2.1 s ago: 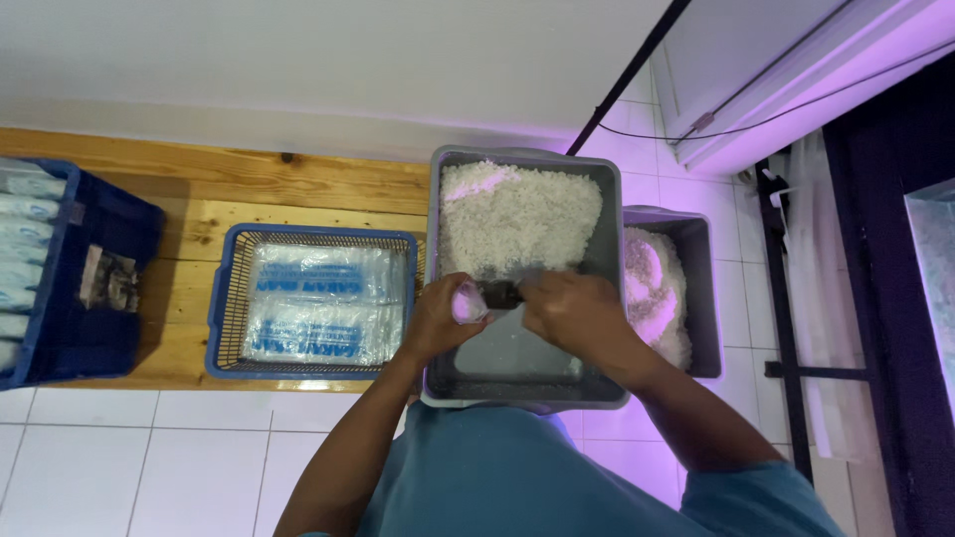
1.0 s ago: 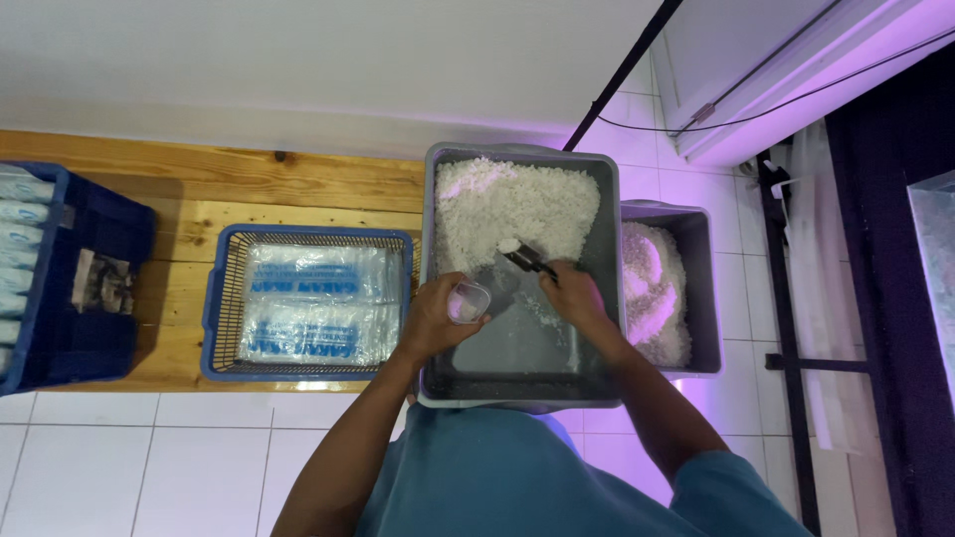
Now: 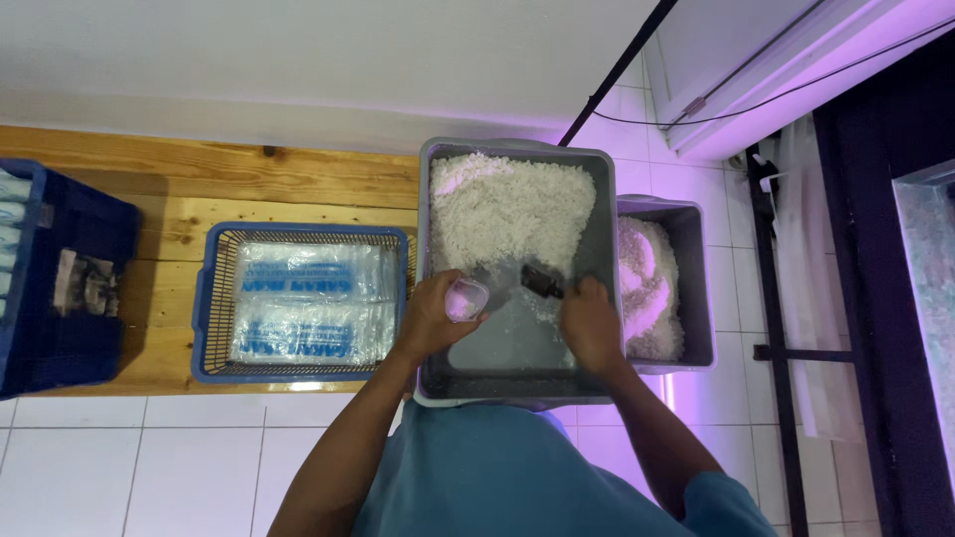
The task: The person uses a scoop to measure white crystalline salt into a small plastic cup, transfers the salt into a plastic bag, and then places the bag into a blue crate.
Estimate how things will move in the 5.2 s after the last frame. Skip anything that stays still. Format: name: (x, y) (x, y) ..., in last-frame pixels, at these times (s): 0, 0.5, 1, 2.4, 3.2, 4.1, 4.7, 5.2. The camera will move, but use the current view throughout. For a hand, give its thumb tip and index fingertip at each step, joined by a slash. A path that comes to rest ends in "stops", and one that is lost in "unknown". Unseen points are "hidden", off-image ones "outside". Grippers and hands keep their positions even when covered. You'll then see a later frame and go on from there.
black scoop: (543, 282) (530, 244) (547, 248) (527, 249) (541, 258) (531, 291) (511, 253) (539, 263)
right hand: (570, 317)/(572, 307) (543, 268)/(546, 261) (570, 277)/(572, 270) (537, 271)/(546, 266) (574, 273)/(568, 259) (548, 307)/(553, 308) (525, 274)/(529, 268) (573, 281)/(569, 263)

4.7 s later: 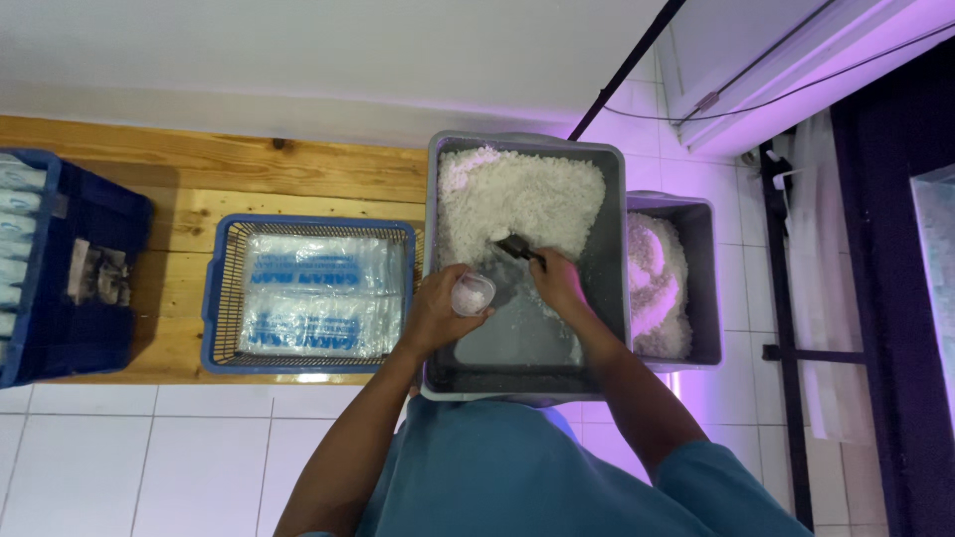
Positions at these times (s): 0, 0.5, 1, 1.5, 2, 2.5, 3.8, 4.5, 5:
black scoop: (516, 248) (544, 258) (500, 285) (561, 293) (553, 317) (576, 314) stops
clear plastic salt bag with blue lettering: (472, 294) (473, 291) (470, 293) (470, 293) (467, 294) (474, 300) (499, 295) (492, 281) (497, 291)
left hand: (490, 319)/(471, 280) (490, 320)/(473, 279) (490, 319)/(473, 278) (487, 319)/(470, 281) (484, 317)/(464, 278) (490, 321)/(477, 289) (510, 325)/(509, 286) (508, 305)/(503, 278) (516, 312)/(512, 286)
right hand: (531, 269)/(534, 263) (579, 277)/(575, 259) (528, 301)/(532, 291) (574, 318)/(576, 308) (570, 359)/(565, 353) (501, 358)/(504, 316) (492, 341)/(487, 326) (485, 353)/(489, 331) (483, 341)/(482, 321)

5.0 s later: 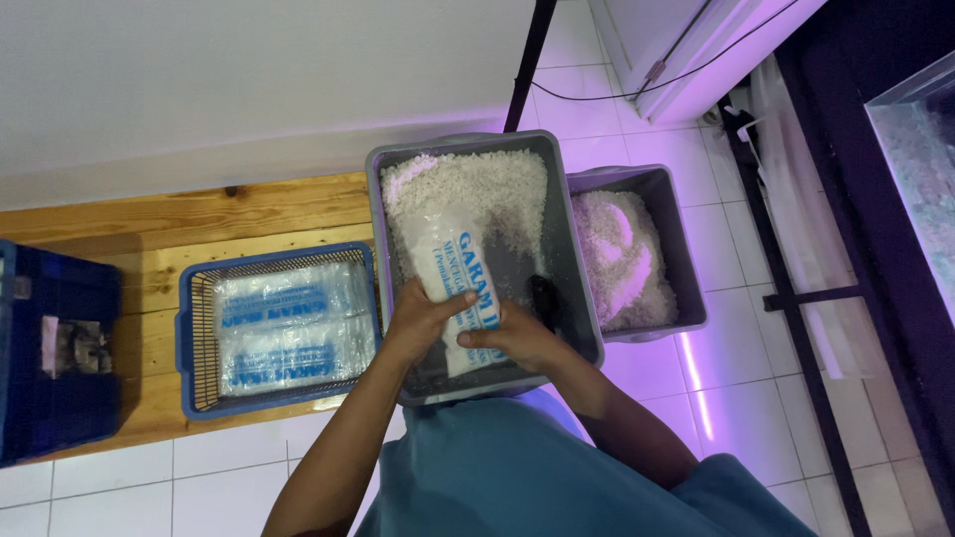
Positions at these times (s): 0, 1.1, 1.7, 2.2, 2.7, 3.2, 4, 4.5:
clear plastic salt bag with blue lettering: (458, 291) (460, 289) (458, 290) (462, 295) (462, 302) (465, 306) (469, 317) (470, 318)
left hand: (480, 308)/(473, 284) (474, 281)/(469, 265) (469, 286)/(466, 269) (477, 299)/(471, 275) (471, 292)/(464, 270) (468, 279)/(464, 263) (476, 278)/(469, 280) (476, 279)/(468, 280)
right hand: (452, 342)/(449, 323) (461, 374)/(456, 337) (468, 366)/(461, 339) (464, 336)/(457, 328) (459, 325)/(459, 330) (472, 326)/(460, 324) (463, 325)/(462, 335) (464, 326)/(463, 335)

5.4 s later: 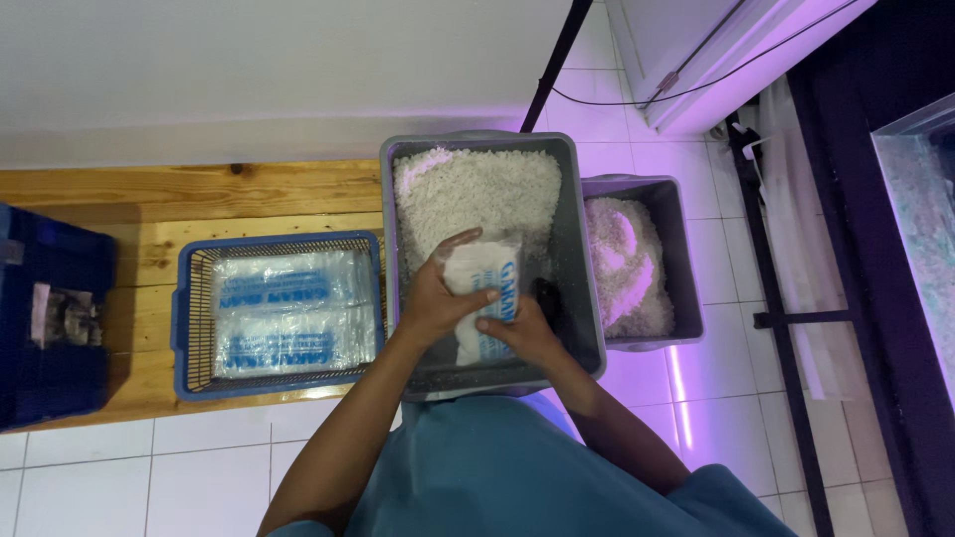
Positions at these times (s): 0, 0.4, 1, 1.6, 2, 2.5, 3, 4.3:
clear plastic salt bag with blue lettering: (483, 294) (492, 287) (444, 305) (451, 333) (446, 316) (467, 305) (466, 297) (469, 309)
left hand: (501, 300)/(478, 239) (492, 333)/(483, 275) (453, 334)/(451, 310) (455, 356)/(455, 334) (455, 341)/(450, 326) (491, 347)/(484, 288) (479, 338)/(474, 298) (469, 345)/(468, 310)
right hand: (477, 331)/(480, 320) (477, 325)/(484, 306) (492, 288)/(484, 283) (438, 304)/(435, 291) (507, 248)/(499, 224) (486, 297)/(488, 298) (540, 250)/(536, 235) (509, 291)/(514, 290)

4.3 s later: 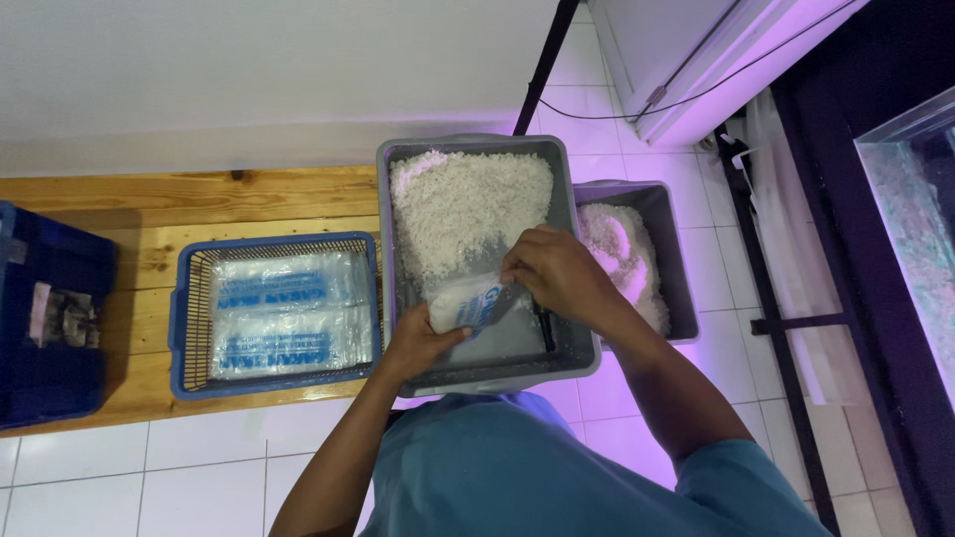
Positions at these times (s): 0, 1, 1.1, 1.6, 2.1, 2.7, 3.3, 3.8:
clear plastic salt bag with blue lettering: (467, 303) (457, 295) (448, 291) (345, 301) (300, 320) (294, 328) (178, 333) (96, 331)
left hand: (467, 341)/(466, 307) (462, 333)/(465, 299) (453, 332)/(455, 297) (366, 340)/(369, 308) (329, 354)/(334, 324) (328, 364)/(329, 334) (233, 368)/(231, 350) (133, 375)/(138, 348)
right hand: (506, 282)/(511, 281) (473, 265)/(485, 274) (460, 260)/(474, 270) (331, 274)/(342, 281) (260, 309)/(274, 305) (254, 310)/(272, 308) (116, 317)/(131, 315) (81, 309)/(81, 310)

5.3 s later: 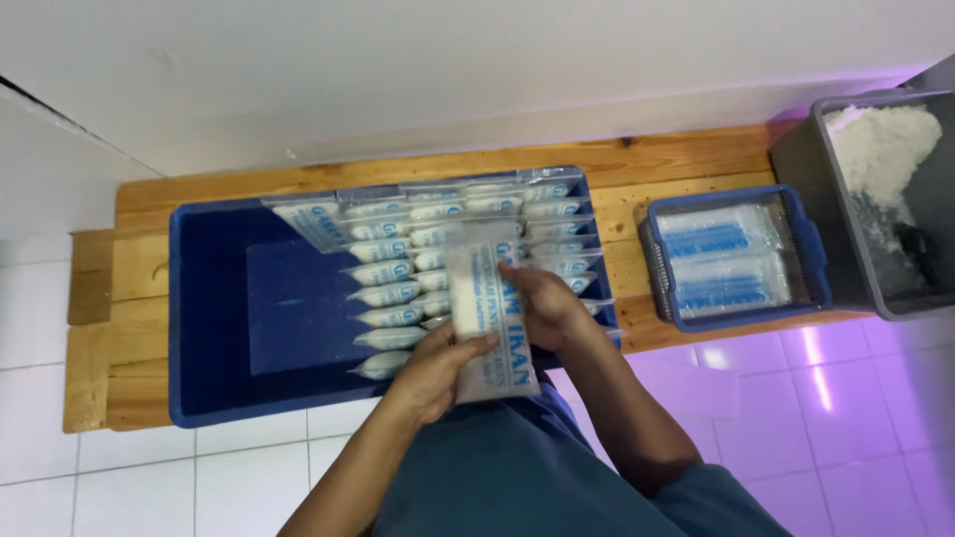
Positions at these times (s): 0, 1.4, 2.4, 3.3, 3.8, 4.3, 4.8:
clear plastic salt bag with blue lettering: (489, 310) (337, 287) (323, 242) (311, 241) stops
left hand: (503, 344)/(498, 327) (378, 340)/(380, 316) (354, 271)/(325, 253) (331, 277)/(297, 262) (372, 319)/(361, 304) (486, 314)/(464, 285) (484, 310)/(467, 289)
right hand: (498, 273)/(481, 287) (351, 267)/(351, 265) (334, 239)/(332, 225) (358, 241)/(353, 232) (529, 267)/(526, 257) (517, 306)/(525, 257) (515, 297)/(522, 253)

